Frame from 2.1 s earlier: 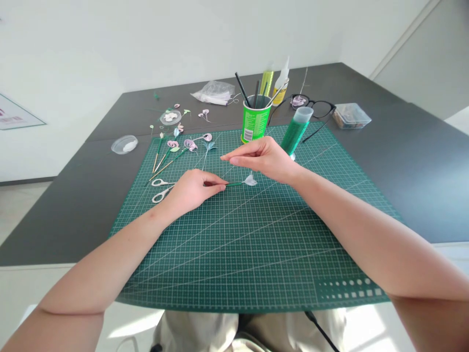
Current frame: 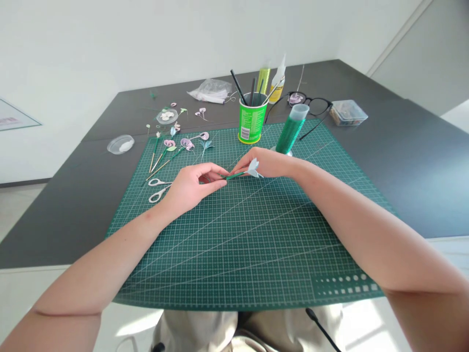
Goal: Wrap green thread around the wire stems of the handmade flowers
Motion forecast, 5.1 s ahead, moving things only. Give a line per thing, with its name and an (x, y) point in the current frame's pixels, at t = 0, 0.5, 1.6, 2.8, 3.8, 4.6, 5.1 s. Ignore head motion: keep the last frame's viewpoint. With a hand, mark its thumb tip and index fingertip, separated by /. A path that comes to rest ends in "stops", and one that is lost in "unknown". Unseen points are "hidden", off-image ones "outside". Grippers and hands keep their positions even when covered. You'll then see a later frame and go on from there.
light blue handmade flower with green stem: (240, 174) (227, 158) (220, 152) (221, 153) (214, 149) stops
left hand: (227, 183)/(226, 178) (223, 173)/(218, 169) (217, 166)/(212, 165) (219, 167)/(213, 166) (214, 164)/(209, 162) stops
right hand: (234, 177)/(229, 179) (236, 183)/(230, 186) (242, 185)/(243, 190) (243, 184)/(243, 190) (235, 148)/(234, 150) (240, 129)/(239, 136) (233, 197)/(226, 202)

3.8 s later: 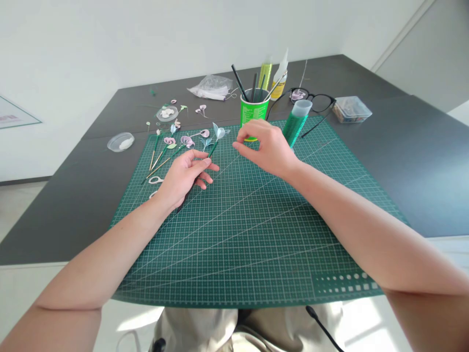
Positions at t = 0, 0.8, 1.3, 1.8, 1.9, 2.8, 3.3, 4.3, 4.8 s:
light blue handmade flower with green stem: (215, 147) (215, 146) (217, 146) (219, 147) (220, 147) (218, 149) (224, 151) (245, 185) (246, 183)
left hand: (215, 161)/(209, 160) (214, 161)/(209, 159) (215, 162)/(210, 160) (216, 164)/(212, 161) (216, 164)/(212, 161) (218, 163)/(211, 163) (223, 166)/(217, 165) (232, 192)/(233, 193) (232, 189)/(228, 192)
right hand: (236, 145)/(235, 148) (241, 126)/(239, 133) (234, 195)/(227, 200) (234, 195)/(228, 201) (235, 195)/(231, 203) (244, 119)/(240, 142) (224, 166)/(209, 162) (220, 145)/(218, 154) (230, 137)/(229, 145)

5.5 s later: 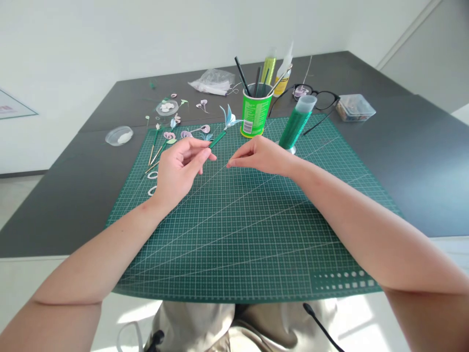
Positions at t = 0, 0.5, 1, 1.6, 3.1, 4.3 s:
light blue handmade flower with green stem: (221, 135) (233, 158) (234, 161) (234, 160) (235, 161) (221, 142)
left hand: (210, 151)/(211, 148) (224, 167)/(223, 166) (225, 169)/(225, 168) (224, 168)/(224, 168) (223, 168)/(224, 168) (214, 155)/(215, 154)
right hand: (228, 165)/(228, 169) (228, 195)/(229, 196) (227, 196)/(229, 197) (228, 192)/(228, 196) (230, 193)/(228, 196) (241, 135)/(235, 141)

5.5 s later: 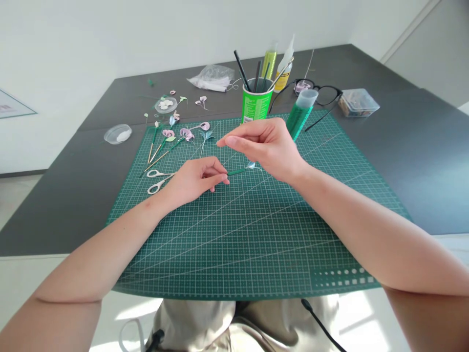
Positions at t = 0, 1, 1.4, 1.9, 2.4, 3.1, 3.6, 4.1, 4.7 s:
light blue handmade flower with green stem: (240, 171) (246, 178) (228, 141) (212, 129) (215, 130) (204, 128) (201, 129) (218, 137) (235, 162)
left hand: (226, 177)/(224, 179) (232, 185)/(225, 182) (220, 157)/(210, 156) (211, 148)/(204, 146) (215, 147)/(209, 149) (207, 140)/(203, 146) (202, 138)/(200, 146) (218, 149)/(216, 154) (230, 164)/(226, 168)
right hand: (221, 137)/(220, 147) (225, 143)/(226, 149) (227, 159)/(227, 162) (232, 141)/(240, 154) (227, 149)/(216, 141) (234, 139)/(233, 150) (245, 144)/(235, 145) (220, 157)/(212, 149) (225, 154)/(227, 165)

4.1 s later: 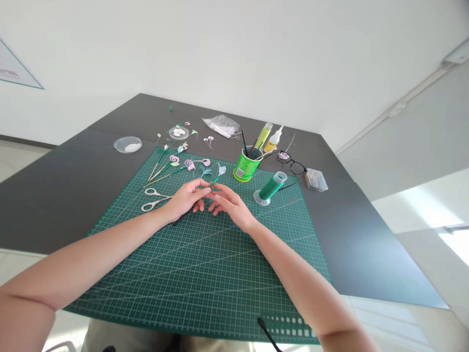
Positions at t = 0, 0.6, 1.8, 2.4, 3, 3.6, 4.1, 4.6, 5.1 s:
light blue handmade flower with green stem: (216, 179) (224, 202) (229, 223) (230, 222) (229, 221) (228, 218) (228, 215) stops
left hand: (214, 189)/(210, 190) (220, 204)/(216, 205) (220, 226)/(217, 229) (220, 227)/(215, 227) (212, 222)/(212, 222) (213, 216)/(211, 219) (214, 215)/(211, 218) (212, 215)/(207, 213) (212, 213)/(207, 212)
right hand: (213, 196)/(208, 185) (219, 198)/(217, 204) (222, 196)/(215, 195) (222, 198)/(215, 198) (220, 198)/(215, 198) (219, 199)/(214, 199) (221, 197)/(216, 197) (226, 193)/(219, 192) (225, 191)/(218, 191)

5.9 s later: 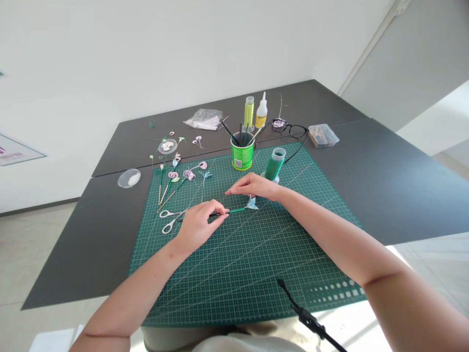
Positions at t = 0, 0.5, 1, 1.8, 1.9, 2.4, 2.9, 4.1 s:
light blue handmade flower with green stem: (240, 209) (240, 210) (238, 208) (226, 193) (226, 194) (219, 186) (179, 169) (173, 166)
spool of green thread: (275, 165) (275, 165) (275, 165) (275, 165) (275, 165) (275, 165) (265, 174) (279, 185)
left hand: (225, 212)/(222, 216) (225, 215)/(224, 215) (223, 213)/(223, 212) (217, 201)/(218, 198) (218, 202)/(219, 200) (213, 196)/(212, 194) (184, 182)/(178, 181) (178, 177)/(173, 177)
right hand: (230, 192)/(226, 195) (231, 194)/(227, 197) (231, 198)/(228, 201) (235, 221)/(229, 224) (235, 222)/(230, 224) (232, 215)/(226, 216) (280, 133)/(272, 135) (287, 138)/(276, 161)

